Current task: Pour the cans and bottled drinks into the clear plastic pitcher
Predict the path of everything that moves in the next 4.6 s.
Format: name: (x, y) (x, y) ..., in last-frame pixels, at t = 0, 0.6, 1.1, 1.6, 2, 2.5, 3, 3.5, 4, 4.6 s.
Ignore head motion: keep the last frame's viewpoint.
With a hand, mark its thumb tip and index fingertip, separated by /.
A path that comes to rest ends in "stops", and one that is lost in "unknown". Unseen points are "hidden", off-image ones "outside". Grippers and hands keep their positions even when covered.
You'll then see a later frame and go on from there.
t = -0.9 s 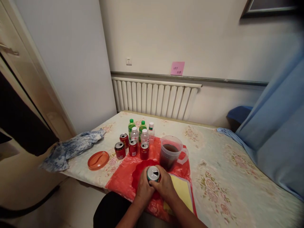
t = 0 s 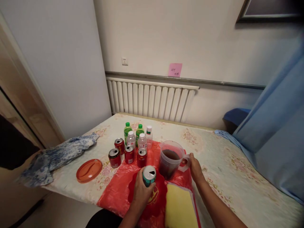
green drink can: (149, 176) (150, 177) (150, 178) (150, 181) (150, 183) (151, 184) stops
clear plastic pitcher: (170, 160) (170, 160) (176, 157) (179, 162) (182, 172) (183, 184) (182, 187) (181, 190) stops
left hand: (151, 183)/(145, 168) (151, 185)/(146, 169) (151, 186)/(145, 170) (151, 188)/(145, 171) (152, 191)/(145, 173) (152, 193)/(147, 174) (151, 193)/(146, 174) (152, 194)/(146, 174) (153, 195)/(147, 174) (153, 195)/(148, 175)
right hand: (190, 153)/(183, 162) (187, 152)/(187, 163) (193, 143)/(195, 153) (196, 144)/(199, 155) (199, 150)/(203, 164) (198, 159)/(206, 177) (194, 161)/(204, 181) (191, 162)/(203, 181) (188, 162)/(201, 180) (188, 163)/(200, 179)

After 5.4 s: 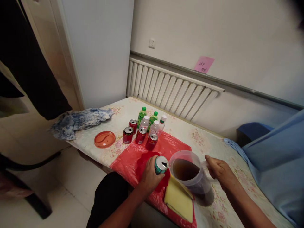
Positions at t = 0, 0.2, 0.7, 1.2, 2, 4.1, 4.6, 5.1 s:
green drink can: (161, 165) (161, 166) (160, 165) (161, 166) (161, 166) (130, 148) (142, 145) (155, 150)
clear plastic pitcher: (190, 176) (191, 176) (190, 176) (190, 176) (190, 176) hidden (195, 179) (199, 176)
left hand: (161, 173)/(159, 156) (160, 174)/(158, 157) (161, 174)/(158, 157) (161, 174)/(158, 157) (160, 175)/(158, 157) (133, 151)/(129, 141) (144, 149)/(140, 138) (158, 155)/(153, 143)

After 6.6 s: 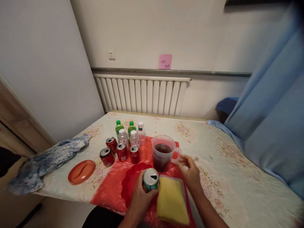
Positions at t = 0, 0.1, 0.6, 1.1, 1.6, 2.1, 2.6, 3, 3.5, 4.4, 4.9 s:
green drink can: (151, 181) (155, 181) (182, 191) (207, 191) (224, 190) (228, 195) (229, 194) (230, 195) (231, 197) (226, 198) (215, 196)
left hand: (153, 189)/(147, 171) (158, 191)/(151, 171) (185, 197)/(178, 178) (180, 200)/(178, 185) (171, 204)/(175, 189) (172, 208)/(175, 191) (170, 204)/(175, 190) (171, 201)/(175, 189) (172, 200)/(176, 190) (178, 201)/(180, 186) (177, 206)/(178, 190)
right hand: (177, 162)/(181, 157) (168, 183)/(169, 164) (184, 200)/(183, 185) (208, 196)/(207, 181) (223, 191)/(225, 180) (224, 195)/(227, 184) (228, 196)/(230, 185) (230, 197)/(232, 185) (231, 198)/(232, 186) (225, 198)/(227, 187) (214, 198)/(216, 185)

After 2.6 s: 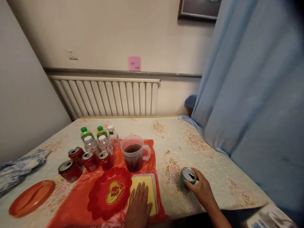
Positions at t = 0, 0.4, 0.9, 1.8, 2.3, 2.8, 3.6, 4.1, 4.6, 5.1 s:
green drink can: (188, 178) (189, 178) (189, 180) (185, 182) (177, 183) (153, 192) (150, 194) (148, 193) (165, 188) (184, 170)
left hand: (144, 202)/(148, 187) (144, 200)/(148, 187) (145, 199)/(148, 187) (150, 198)/(152, 183) (149, 203)/(151, 187) (139, 223)/(143, 214) (143, 216)/(144, 214) (137, 219)/(142, 210) (144, 205)/(145, 199) (148, 189)/(149, 181)
right hand: (186, 179)/(189, 170) (188, 180)/(190, 170) (189, 181)/(190, 170) (184, 182)/(187, 172) (176, 185)/(179, 173) (150, 195)/(152, 180) (147, 198)/(150, 185) (149, 200)/(149, 183) (165, 195)/(165, 179) (182, 171)/(186, 163)

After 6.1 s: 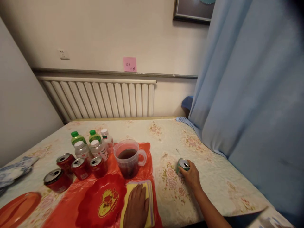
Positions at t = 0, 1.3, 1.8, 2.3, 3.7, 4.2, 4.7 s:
green drink can: (182, 167) (174, 145) stops
red cola can: (99, 167) (99, 167) (99, 167) (99, 167) (98, 168) (98, 165) (94, 177)
right hand: (181, 166)/(184, 162) (172, 143)/(175, 142) (169, 141)/(173, 141) (176, 143)/(180, 142) unknown

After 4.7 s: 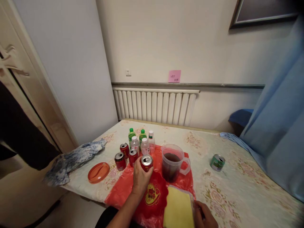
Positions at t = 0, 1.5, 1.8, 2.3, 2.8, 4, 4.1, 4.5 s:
red cola can: (146, 165) (173, 191) (170, 194) (169, 202) (166, 204) (150, 189) stops
left hand: (150, 166)/(143, 157) (168, 215)/(167, 201) (163, 212)/(157, 193) (164, 222)/(165, 189) (165, 224)/(165, 190) (147, 203)/(146, 180) (146, 203)/(145, 180) (148, 200)/(146, 179)

